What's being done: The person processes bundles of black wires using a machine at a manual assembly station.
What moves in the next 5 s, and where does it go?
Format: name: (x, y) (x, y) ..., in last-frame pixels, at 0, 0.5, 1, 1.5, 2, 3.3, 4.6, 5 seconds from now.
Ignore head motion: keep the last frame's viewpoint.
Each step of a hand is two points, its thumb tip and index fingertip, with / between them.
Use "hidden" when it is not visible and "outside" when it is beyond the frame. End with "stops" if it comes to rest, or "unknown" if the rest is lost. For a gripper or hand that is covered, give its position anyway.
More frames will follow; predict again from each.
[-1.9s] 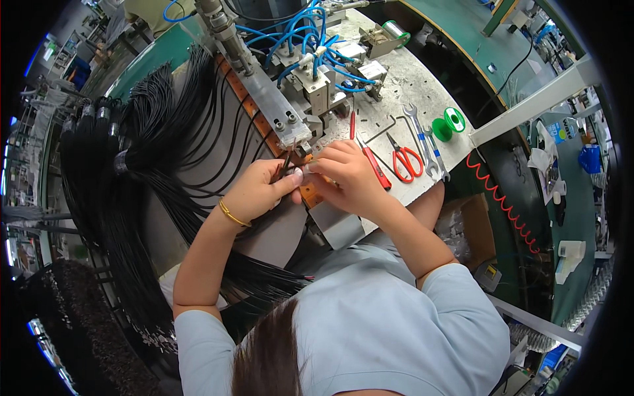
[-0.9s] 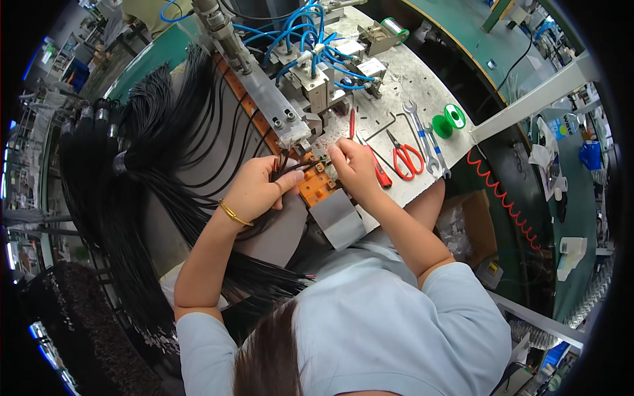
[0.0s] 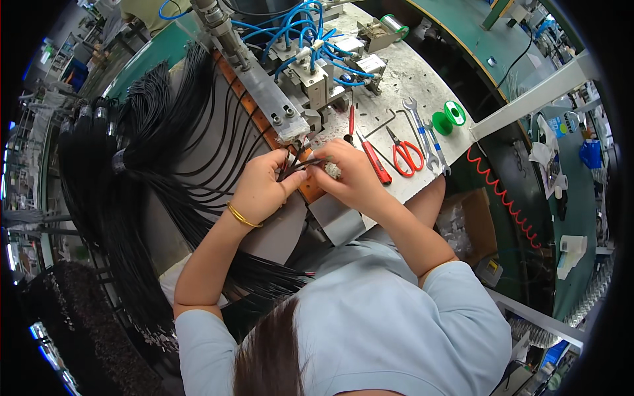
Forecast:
right hand: (313, 174)/(314, 163) (317, 156)/(320, 159) (322, 147)/(328, 155) (319, 164)/(318, 157) (311, 171)/(313, 162) (323, 149)/(330, 154) (319, 159)/(320, 155) (322, 151)/(325, 154)

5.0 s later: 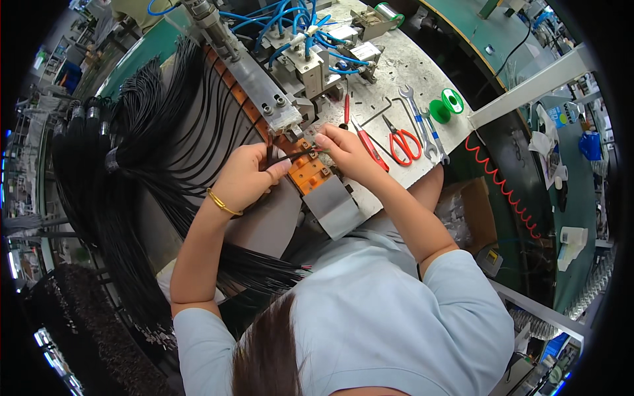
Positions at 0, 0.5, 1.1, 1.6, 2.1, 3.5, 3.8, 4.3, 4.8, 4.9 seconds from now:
right hand: (316, 141)/(320, 144) (309, 167)/(310, 158) (309, 150)/(312, 153) (319, 141)/(326, 145) (318, 140)/(325, 144) (310, 154)/(311, 149) (317, 141)/(321, 141) (318, 143)/(322, 139) (310, 161)/(306, 153) (309, 158)/(306, 152)

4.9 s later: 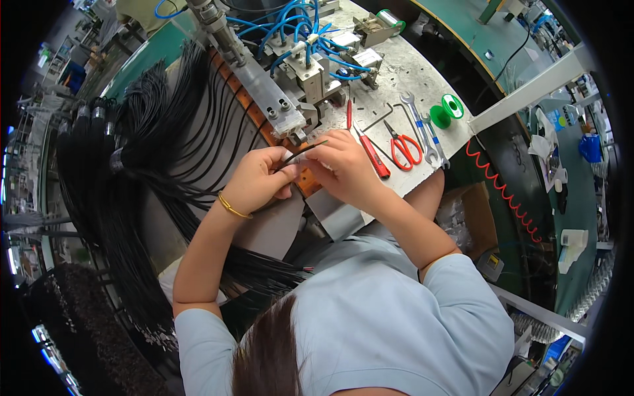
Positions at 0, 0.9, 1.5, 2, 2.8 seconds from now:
left hand: (299, 169)/(295, 170) (294, 170)/(282, 173) (302, 174)/(299, 174) (299, 163)/(298, 167) (293, 172)/(287, 170)
right hand: (312, 162)/(308, 155) (321, 144)/(328, 148) (314, 158)/(319, 151) (317, 163)/(320, 158) (324, 143)/(332, 148)

